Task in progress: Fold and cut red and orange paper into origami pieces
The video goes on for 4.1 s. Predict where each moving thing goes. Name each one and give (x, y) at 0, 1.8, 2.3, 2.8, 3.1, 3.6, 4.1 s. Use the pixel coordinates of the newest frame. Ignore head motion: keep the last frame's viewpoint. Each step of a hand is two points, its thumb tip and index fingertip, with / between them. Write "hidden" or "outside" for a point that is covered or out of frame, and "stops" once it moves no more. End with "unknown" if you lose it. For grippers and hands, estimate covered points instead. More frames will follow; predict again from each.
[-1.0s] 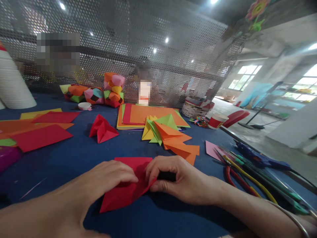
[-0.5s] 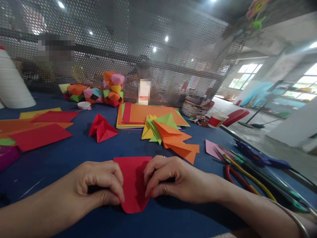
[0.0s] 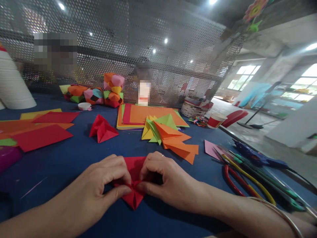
right hand: (136, 189)/(144, 187) (139, 186)/(146, 187) (144, 177)/(144, 180) (134, 197)/(142, 193) (133, 200)/(142, 195) (132, 204)/(142, 198) (127, 206)/(141, 198)

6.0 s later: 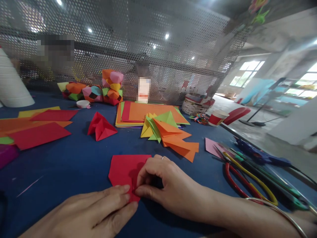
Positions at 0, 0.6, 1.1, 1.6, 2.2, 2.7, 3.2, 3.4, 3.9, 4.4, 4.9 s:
scissors with red and yellow handles: (239, 171) (239, 171) (239, 171) (239, 171) (239, 171) (239, 171) (239, 171) (239, 171) (237, 172) (211, 177) (145, 191)
left hand: (116, 229)/(138, 206) (120, 233)/(137, 206) (116, 217)/(138, 208) (99, 211)/(124, 204) (91, 196)/(114, 182) (91, 203)/(119, 184) unknown
right hand: (134, 192)/(138, 191) (141, 184)/(147, 166) (151, 192)/(134, 207) (144, 219)/(125, 211) (142, 224)/(127, 214) (141, 226)/(128, 214) (149, 213)/(135, 215) (169, 180)/(152, 180) (236, 177)/(232, 168) unknown

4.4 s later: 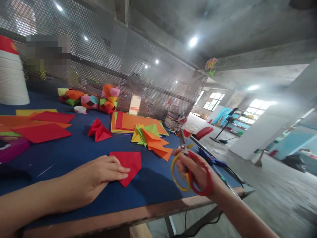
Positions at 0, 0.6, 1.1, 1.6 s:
scissors with red and yellow handles: (177, 167) (139, 166) (147, 156) (150, 153)
left hand: (110, 177)/(131, 179) (107, 177)/(127, 187) (107, 178)/(129, 181) (106, 178)/(129, 181)

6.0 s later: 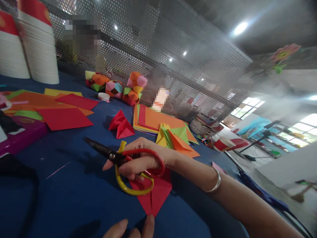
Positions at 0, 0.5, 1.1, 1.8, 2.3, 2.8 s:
red paper sheet with folded corners: hidden hidden (155, 191) (152, 175) (152, 175) (161, 182)
scissors with red and yellow handles: (131, 164) (128, 153) (210, 181) (239, 198) (258, 209) (258, 209)
right hand: (117, 175)/(103, 174) (114, 161)/(104, 160) (198, 177)/(190, 165) (233, 184)/(221, 178) (158, 161)/(152, 150) (181, 188)/(162, 175)

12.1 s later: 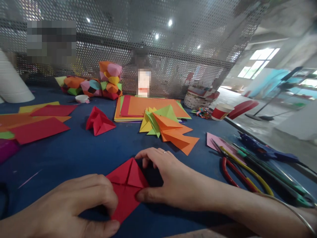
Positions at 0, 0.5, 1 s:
red paper sheet with folded corners: (125, 187) (121, 182) (120, 118)
left hand: (115, 210)/(108, 218) (122, 167)/(128, 157) (129, 114)/(122, 118)
right hand: (134, 202)/(135, 163) (134, 191)/(146, 179) (117, 124)/(121, 129)

